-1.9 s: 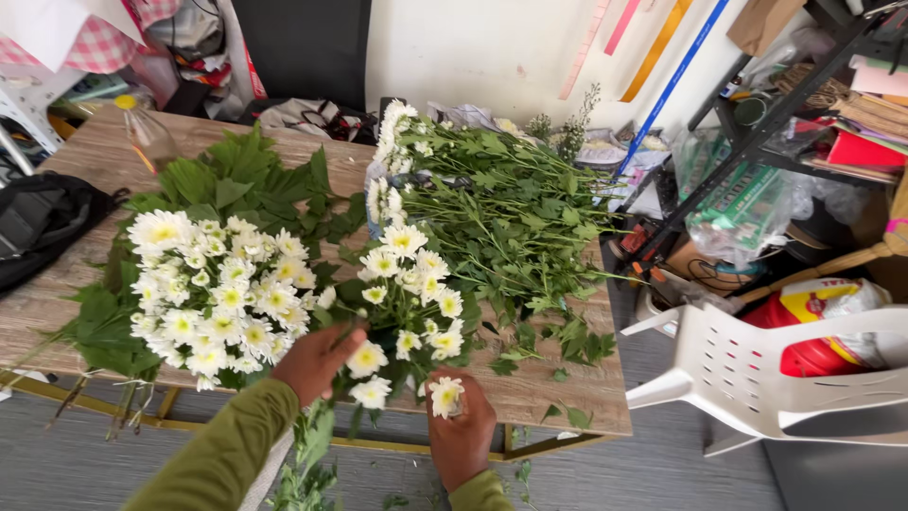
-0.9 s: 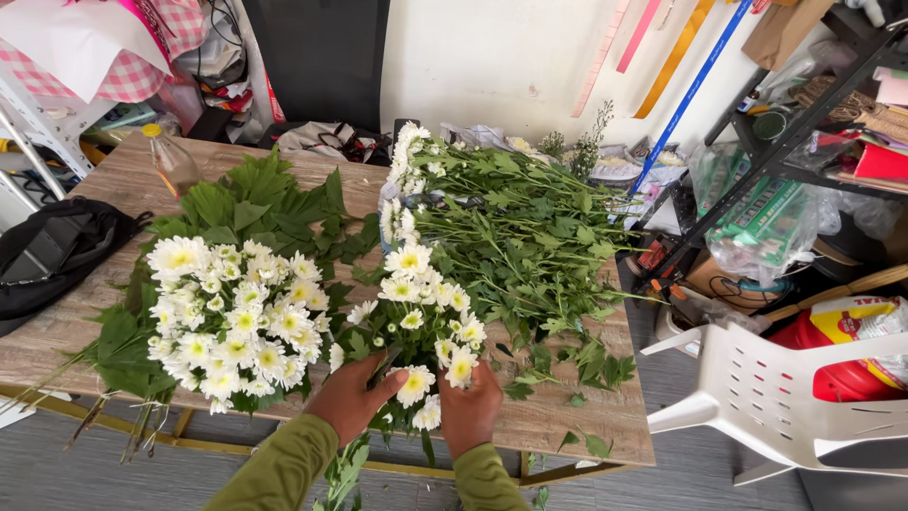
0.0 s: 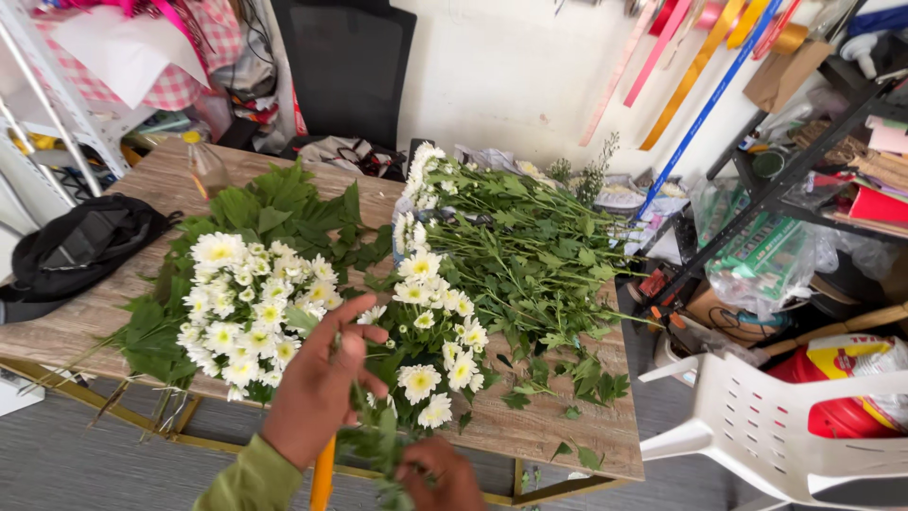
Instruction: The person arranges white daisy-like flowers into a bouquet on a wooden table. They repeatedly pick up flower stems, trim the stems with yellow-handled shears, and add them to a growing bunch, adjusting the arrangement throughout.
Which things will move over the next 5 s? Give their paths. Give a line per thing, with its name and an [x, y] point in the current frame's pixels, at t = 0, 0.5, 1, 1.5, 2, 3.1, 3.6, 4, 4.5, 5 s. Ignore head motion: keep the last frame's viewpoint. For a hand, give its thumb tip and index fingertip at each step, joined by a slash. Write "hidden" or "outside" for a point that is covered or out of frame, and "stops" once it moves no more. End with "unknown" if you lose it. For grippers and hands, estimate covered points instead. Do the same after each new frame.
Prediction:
yellow-handled utility knife: [324, 466] [305, 471] [490, 407] [529, 375] [536, 333] [403, 349] [307, 430] [328, 445] [231, 452] [255, 449]
leafy stem without blooms: [377, 443] [544, 381] hidden hidden hidden hidden hidden hidden hidden hidden
branching white daisy stem: hidden hidden hidden [510, 255] [507, 255] [445, 276] [351, 339] [353, 382] [290, 368] [298, 364]
single white daisy bloom: hidden hidden hidden hidden hidden [510, 300] [496, 356] [447, 398] [442, 354] [451, 338]
left hand: [353, 339]/[364, 303] [326, 353]/[292, 307] [487, 362]/[498, 365] [537, 345]/[540, 342] [537, 327]/[547, 328] [422, 348]/[412, 326] [329, 428]/[317, 417] [314, 458]/[312, 444] [279, 439]/[256, 414] [293, 433]/[287, 425]
right hand: [402, 469]/[399, 464] [551, 383]/[545, 376] [532, 279]/[538, 260] [534, 256]/[528, 247] [540, 265]/[533, 251] [461, 343]/[459, 331] [420, 401]/[415, 398] [400, 425]/[390, 428] [426, 358]/[434, 352] [432, 360]/[426, 342]

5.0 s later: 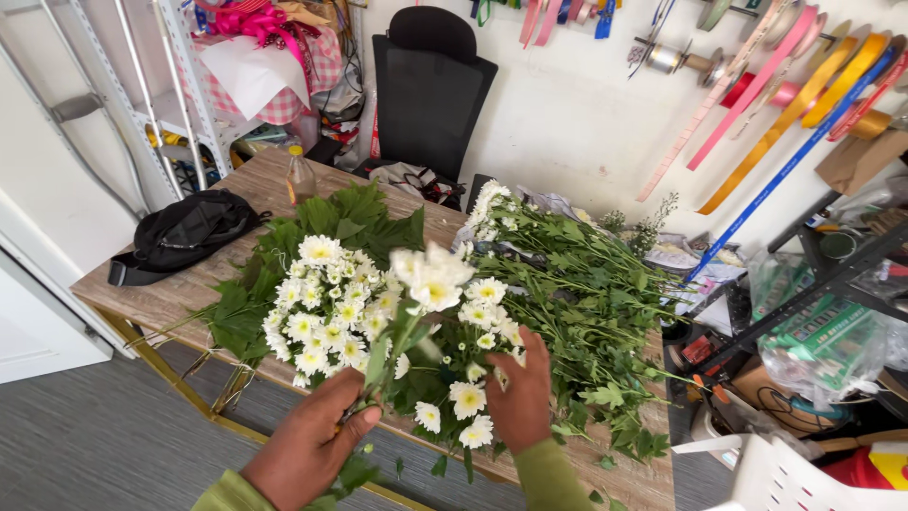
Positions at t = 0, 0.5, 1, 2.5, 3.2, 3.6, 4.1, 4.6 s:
yellow-handled utility knife: [345, 417] [395, 400] [470, 413] [400, 335] [404, 415] [404, 420] [350, 363] [373, 380]
branching white daisy stem: [386, 352] [437, 327] [501, 370] [414, 292] [430, 326] [434, 328] [373, 323] [425, 358]
small white daisy bud: hidden hidden [552, 414] [560, 388] [538, 385] [525, 384] hidden hidden
left hand: [378, 410]/[371, 403] [420, 388]/[416, 349] [473, 440]/[458, 410] [423, 328]/[412, 328] [435, 350]/[428, 348] [440, 354]/[433, 355] [368, 361]/[371, 360] [395, 397]/[402, 393]
right hand: [490, 375]/[488, 358] [472, 403]/[462, 402] [515, 423]/[503, 422] [540, 386]/[536, 386] [520, 385]/[515, 382] [506, 384]/[501, 383] [540, 387]/[539, 374] [480, 369]/[473, 368]

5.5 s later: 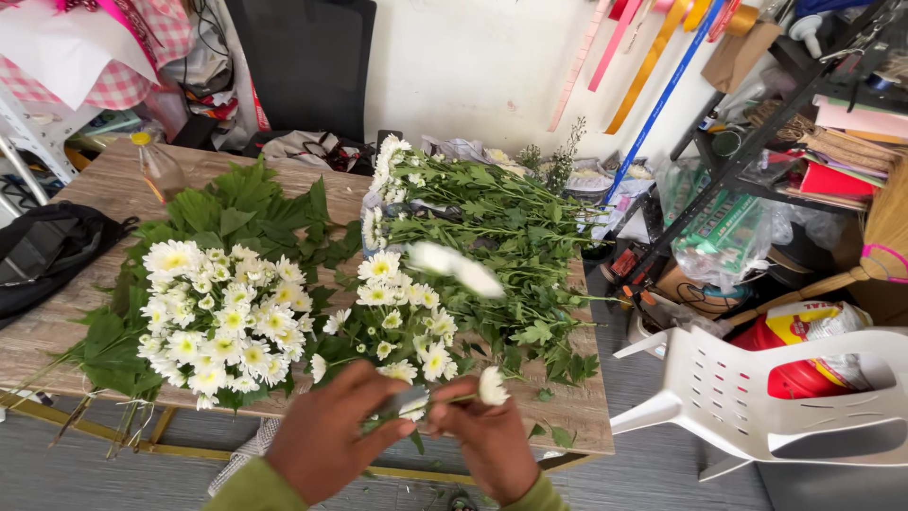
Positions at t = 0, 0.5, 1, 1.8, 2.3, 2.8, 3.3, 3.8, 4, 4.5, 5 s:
yellow-handled utility knife: [397, 406] [415, 397] [269, 351] [322, 416] [326, 428] [308, 359] [271, 450] [260, 459] [260, 447] stops
branching white daisy stem: [397, 348] [435, 352] [303, 296] [356, 316] [355, 320] [320, 314] [318, 400] [303, 441] [296, 438] [302, 425] [287, 410]
single white daisy bloom: [492, 386] [510, 386] [535, 405] [453, 393] [453, 384] [451, 370] hidden hidden hidden hidden hidden
single white daisy bloom: hidden hidden hidden hidden hidden hidden [387, 324] [375, 420] outside [403, 403] [420, 331]
single white daisy bloom: hidden hidden hidden hidden hidden hidden [335, 313] [341, 375] [339, 366] [313, 357] [312, 346]
left hand: [408, 423]/[395, 399] [426, 409]/[400, 402] [309, 341]/[293, 310] [362, 346]/[366, 347] [362, 355]/[365, 354] [332, 350]/[322, 331] [302, 435]/[304, 417] [291, 450]/[287, 410] [284, 433]/[278, 407] [295, 453]/[317, 442] [290, 453]/[282, 432]
right hand: [440, 408]/[441, 397] [464, 397]/[463, 390] [497, 397]/[500, 395] [430, 382]/[430, 376] [430, 379]/[424, 377] [474, 395]/[475, 385] [353, 372]/[348, 365] [341, 456]/[344, 442] [331, 505]/[333, 485] [366, 424]/[371, 417] [416, 345]/[414, 331]

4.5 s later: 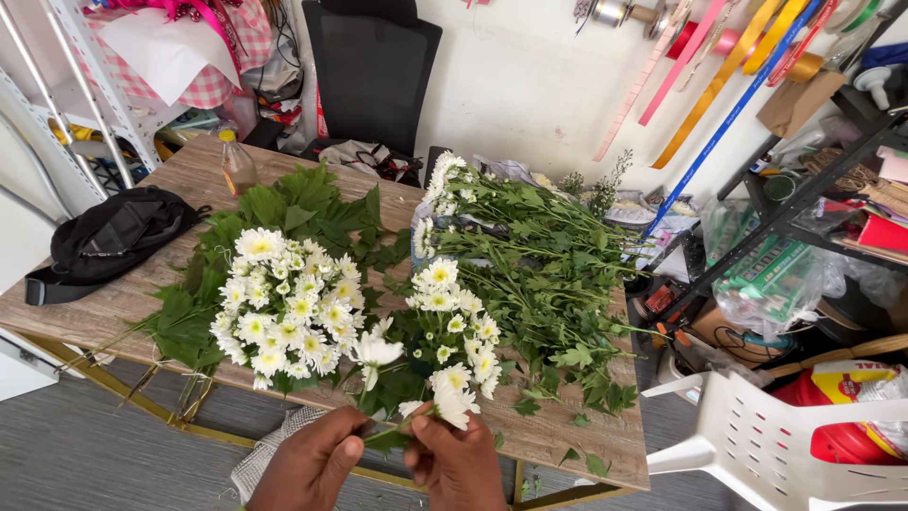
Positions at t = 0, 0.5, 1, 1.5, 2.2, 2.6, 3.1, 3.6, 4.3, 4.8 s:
yellow-handled utility knife: [316, 430] [315, 431] [300, 426] [408, 409] [638, 385] [670, 349] [645, 331] [572, 306] [550, 324] [532, 339]
branching white daisy stem: [362, 412] [346, 397] [346, 392] [439, 420] [579, 356] [612, 323] hidden hidden hidden hidden
single white daisy bloom: [455, 405] [472, 338] [464, 337] [464, 331] hidden hidden hidden hidden hidden hidden
single white daisy bloom: [377, 349] [374, 339] [372, 326] [540, 362] [755, 247] [739, 208] [732, 154] [682, 197] [600, 293] [592, 281]
left hand: [356, 436]/[372, 430] [345, 438]/[339, 417] [331, 431]/[339, 399] [438, 406]/[436, 393] [611, 318]/[648, 352] [642, 288]/[669, 311] [637, 271]/[645, 284] [590, 286]/[591, 302] [506, 357]/[501, 389] [530, 348]/[517, 383]
right hand: [420, 419]/[423, 414] [467, 352]/[467, 338] [467, 358]/[467, 333] [476, 404]/[470, 394] [716, 281]/[708, 280] [691, 261]/[687, 275] [688, 210]/[684, 217] [630, 250]/[620, 257] [539, 332]/[527, 331] [557, 310]/[551, 321]

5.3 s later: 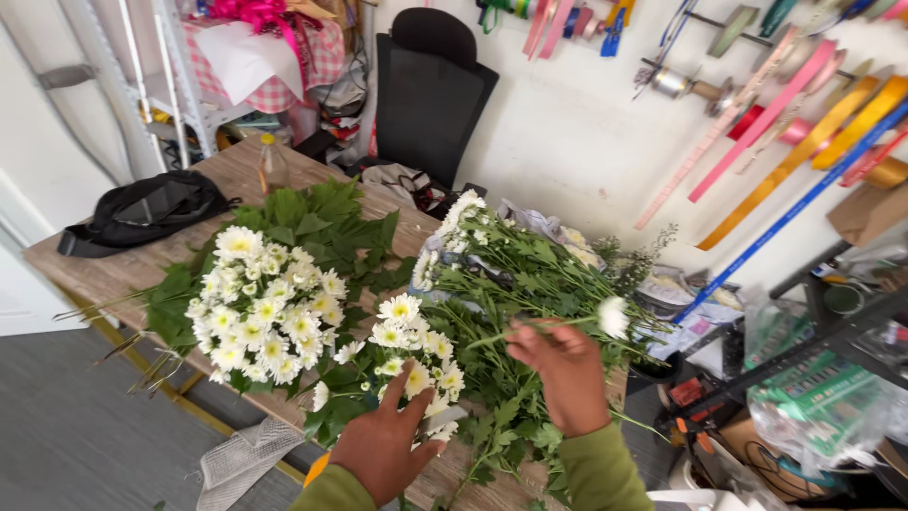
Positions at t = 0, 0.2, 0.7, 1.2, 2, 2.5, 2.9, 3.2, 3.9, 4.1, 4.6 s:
yellow-handled utility knife: [383, 446] [367, 456] [356, 456] [358, 451] [348, 450] [365, 459] [368, 465] [406, 452] [475, 397] [495, 381] [530, 297]
branching white daisy stem: hidden hidden hidden hidden hidden hidden hidden [527, 290] [537, 255] [557, 244] [574, 249]
single white daisy bloom: [613, 317] [524, 320] [436, 332] [424, 336] [433, 332] [428, 341] stops
left hand: [436, 451]/[430, 395] [424, 467]/[420, 423] [402, 479]/[405, 437] [401, 475]/[406, 436] [398, 468]/[401, 434] [400, 477]/[416, 445] [383, 465]/[389, 435] [418, 456]/[417, 431] [484, 420]/[487, 410] [509, 328]/[510, 328] [564, 290]/[557, 285]
right hand: [527, 336]/[523, 325] [453, 350]/[452, 340] [416, 370]/[421, 356] [413, 368]/[431, 333] [438, 367]/[436, 348] [491, 371]/[488, 352] [556, 375]/[568, 347] [535, 320]/[541, 297] [588, 289]/[595, 276] [599, 304]/[593, 303] [558, 342]/[559, 341]

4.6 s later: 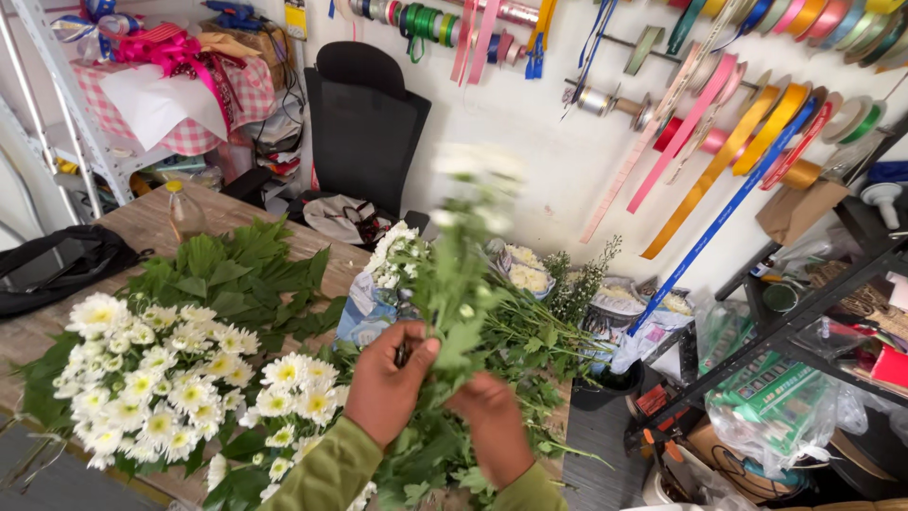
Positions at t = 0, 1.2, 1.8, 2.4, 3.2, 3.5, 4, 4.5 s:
yellow-handled utility knife: [403, 352] outside outside outside outside outside [72, 491] [71, 503]
branching white daisy stem: [457, 291] [171, 454] [85, 476] outside [151, 494] [198, 468] [163, 395] [142, 406]
single white daisy bloom: hidden [257, 500] [301, 484] hidden hidden hidden hidden hidden
single white daisy bloom: hidden hidden hidden hidden outside [310, 500] [356, 399] [343, 412]
left hand: [437, 342]/[434, 335] outside outside outside outside outside [111, 477]/[107, 436] [108, 485]/[101, 461]
right hand: [451, 392]/[453, 391] outside [237, 488]/[243, 481] [231, 491]/[231, 487] outside outside/[263, 510] [344, 421]/[358, 391] [335, 438]/[345, 411]

